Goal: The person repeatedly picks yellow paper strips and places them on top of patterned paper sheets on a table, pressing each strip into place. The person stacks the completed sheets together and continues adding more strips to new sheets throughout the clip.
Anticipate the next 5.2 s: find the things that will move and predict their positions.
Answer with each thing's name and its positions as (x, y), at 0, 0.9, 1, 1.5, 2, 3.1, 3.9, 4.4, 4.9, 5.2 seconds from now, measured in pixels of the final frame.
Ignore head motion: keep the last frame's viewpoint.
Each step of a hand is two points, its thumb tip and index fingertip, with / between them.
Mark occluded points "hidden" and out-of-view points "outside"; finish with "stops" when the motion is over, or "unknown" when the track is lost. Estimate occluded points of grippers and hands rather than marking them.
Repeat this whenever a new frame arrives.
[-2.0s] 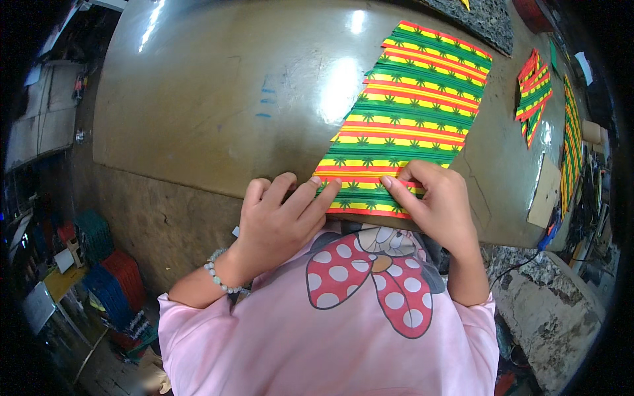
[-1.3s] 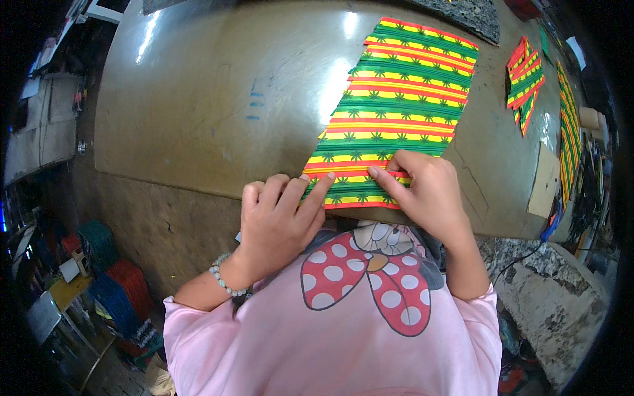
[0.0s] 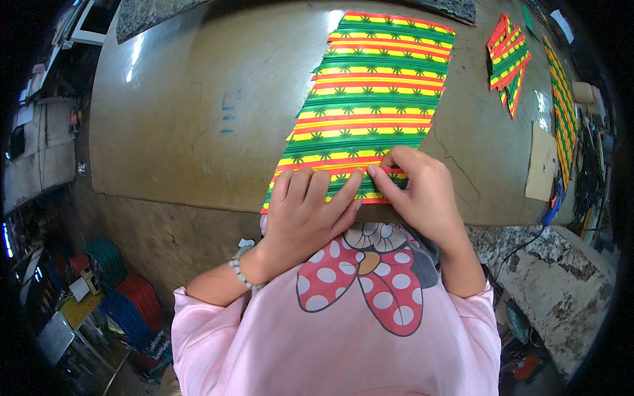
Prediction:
large red, yellow and green patterned sheet: (371, 104) (371, 103) (370, 103) (368, 101) (367, 99) (411, 140) (426, 164) (426, 164) (423, 161) (394, 166)
yellow paper strip: hidden hidden hidden hidden outside outside outside outside hidden (508, 67)
left hand: (349, 204)/(358, 176) (366, 200)/(378, 169) (364, 201)/(378, 170) (362, 201)/(379, 170) (338, 209)/(347, 172) (379, 236)/(404, 210) outside outside unknown
right hand: (374, 170)/(392, 173) (393, 166)/(408, 168) (402, 169)/(413, 171) (404, 169)/(418, 172) (397, 190)/(400, 159) (478, 99)/(484, 93) (567, 215)/(557, 199) unknown

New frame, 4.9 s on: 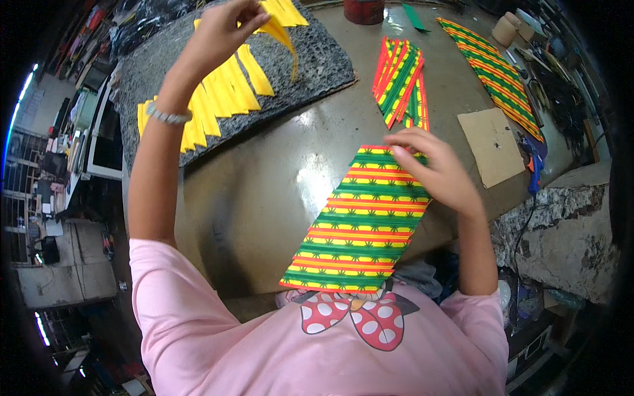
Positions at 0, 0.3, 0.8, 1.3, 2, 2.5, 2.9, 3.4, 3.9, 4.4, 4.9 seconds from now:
large red, yellow and green patterned sheet: (362, 220) (360, 229) (391, 239) (366, 291) (362, 268) (362, 280) (346, 301) (350, 288) (357, 278) stops
yellow paper strip: (281, 38) (340, 126) (318, 181) (318, 181) (322, 234) (346, 232) (343, 202) (302, 208) (327, 224) (337, 226) (340, 222)
left hand: (267, 21)/(265, 12) (274, 114)/(274, 103) (326, 272)/(330, 229) (313, 307)/(325, 295) (308, 246)/(310, 234) (313, 253)/(312, 241) (308, 248)/(320, 227) (301, 230)/(304, 209) (295, 239)/(290, 225) (301, 252)/(304, 235) (300, 256)/(304, 242)
right hand: (395, 164)/(391, 142) (396, 179)/(396, 164) (463, 242)/(453, 228) (389, 320)/(375, 314) (342, 251)/(344, 241) (347, 261)/(352, 253) (357, 288)/(357, 278) (356, 276)/(356, 266) (344, 262)/(348, 256) (329, 252)/(337, 246) (331, 247)/(338, 241)

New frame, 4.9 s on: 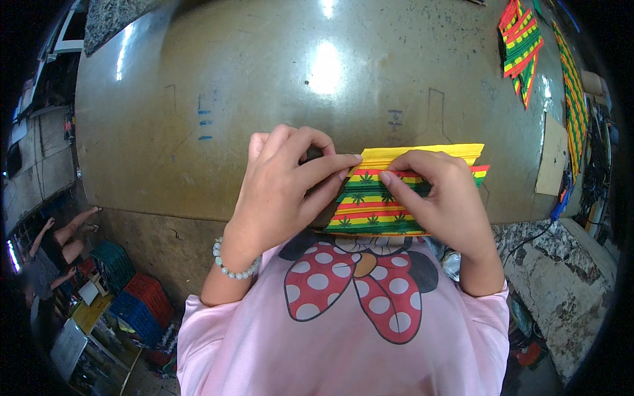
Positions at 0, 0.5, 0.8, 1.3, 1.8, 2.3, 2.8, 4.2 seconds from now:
large red, yellow and green patterned sheet: (374, 210) (375, 209) (375, 210) (385, 210) (399, 204) (402, 203) (389, 214) (409, 206)
yellow paper strip: (418, 153) (419, 152) (421, 152) (421, 152) (417, 152) (415, 152) (393, 152) (398, 147)
left hand: (334, 176)/(351, 158) (343, 179)/(349, 165) (344, 178)/(347, 164) (348, 207)/(367, 175) (349, 213)/(365, 172) (357, 206)/(385, 170) (356, 207)/(371, 174) (384, 199)/(401, 163)
right hand: (387, 179)/(395, 172) (384, 177)/(395, 177) (383, 177)/(396, 178) (383, 177)/(397, 172) (414, 171)/(431, 169) (414, 167)/(431, 166) (390, 169)/(410, 169) (441, 156)/(454, 157)

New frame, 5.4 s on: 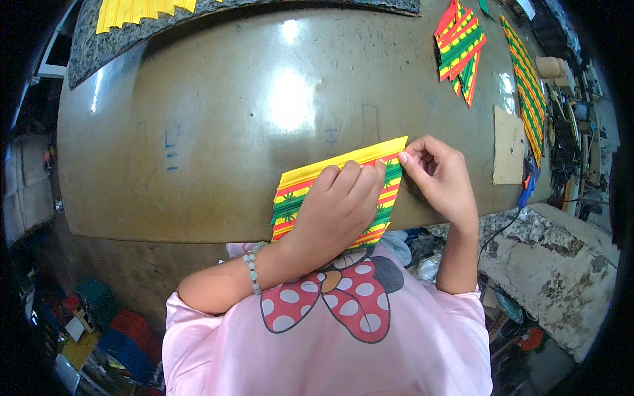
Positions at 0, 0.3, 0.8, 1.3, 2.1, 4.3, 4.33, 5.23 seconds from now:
large red, yellow and green patterned sheet: (347, 210) (348, 209) (348, 206) (322, 172) (319, 103) (302, 125) (303, 125) (309, 133)
yellow paper strip: (344, 160) (344, 161) (345, 157) (245, 80) (312, 213) (267, 221) (266, 222) (289, 214)
red, yellow and green patterned strip: hidden hidden hidden hidden (449, 47) (286, 244) (286, 243) (291, 235)
left hand: (368, 200)/(376, 165) (367, 199)/(380, 163) (316, 203)/(320, 177) (285, 192)/(294, 161) (292, 226)/(306, 207) (249, 252)/(247, 234) (252, 255)/(253, 236) (258, 249)/(259, 227)
right hand: (401, 156)/(409, 155) (401, 156)/(410, 155) (393, 186)/(390, 154) (290, 75)/(280, 54) (454, 30)/(473, 30) (269, 225)/(291, 221) (269, 224)/(292, 220) (307, 219)/(327, 214)

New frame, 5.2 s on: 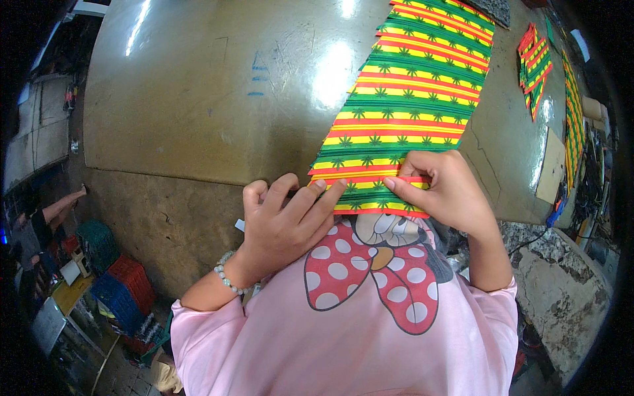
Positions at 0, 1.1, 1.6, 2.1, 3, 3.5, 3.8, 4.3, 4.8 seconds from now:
large red, yellow and green patterned sheet: (411, 99) (411, 100) (405, 99) (410, 98) (372, 170) (385, 169) (396, 181) (354, 219) (371, 194)
red, yellow and green patterned strip: (369, 198) (378, 196) (382, 197) (385, 198) (293, 243) hidden hidden hidden hidden
yellow paper strip: outside outside outside outside outside outside outside hidden (418, 139)
left hand: (324, 208)/(337, 183) (343, 200)/(363, 185) (356, 204)/(391, 182) (353, 205)/(390, 183) (258, 257)/(272, 216) unknown
right hand: (389, 184)/(407, 184) (415, 180)/(430, 181) (432, 182)/(447, 184) (442, 176)/(454, 173) (416, 109)/(415, 97) (446, 128)/(451, 118) (436, 148)/(438, 138) (412, 218)/(409, 202) (400, 185)/(407, 174)

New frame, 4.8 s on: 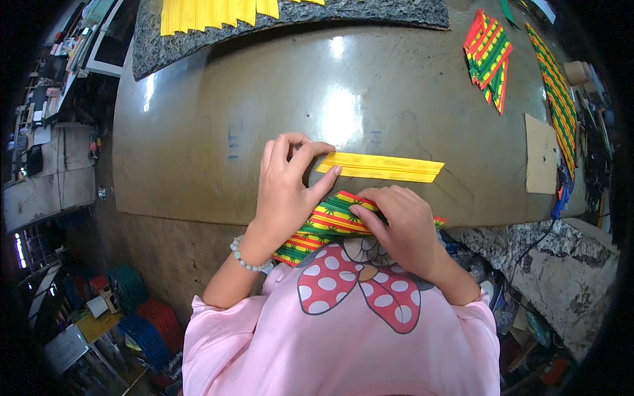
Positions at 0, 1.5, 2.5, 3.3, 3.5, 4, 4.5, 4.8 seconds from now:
large red, yellow and green patterned sheet: (332, 223) (338, 210) (358, 205) (370, 202) (372, 202) (372, 203) (384, 204) (385, 203)
yellow paper strip: (381, 167) (393, 175) (383, 169) (384, 164) (382, 164) (379, 166) stops
left hand: (326, 167)/(323, 153) (316, 185)/(310, 181) (325, 204)/(338, 173) (328, 200)/(333, 172) (332, 201)/(335, 172) (338, 208)/(349, 174) (372, 205)/(375, 171) (373, 205)/(374, 171)
right hand: (356, 212)/(363, 201) (340, 178)/(354, 176) (379, 178)/(393, 178) (399, 171)/(415, 178) (402, 170)/(418, 175) (397, 169)/(415, 176) (404, 170)/(420, 172) (413, 168)/(427, 173)

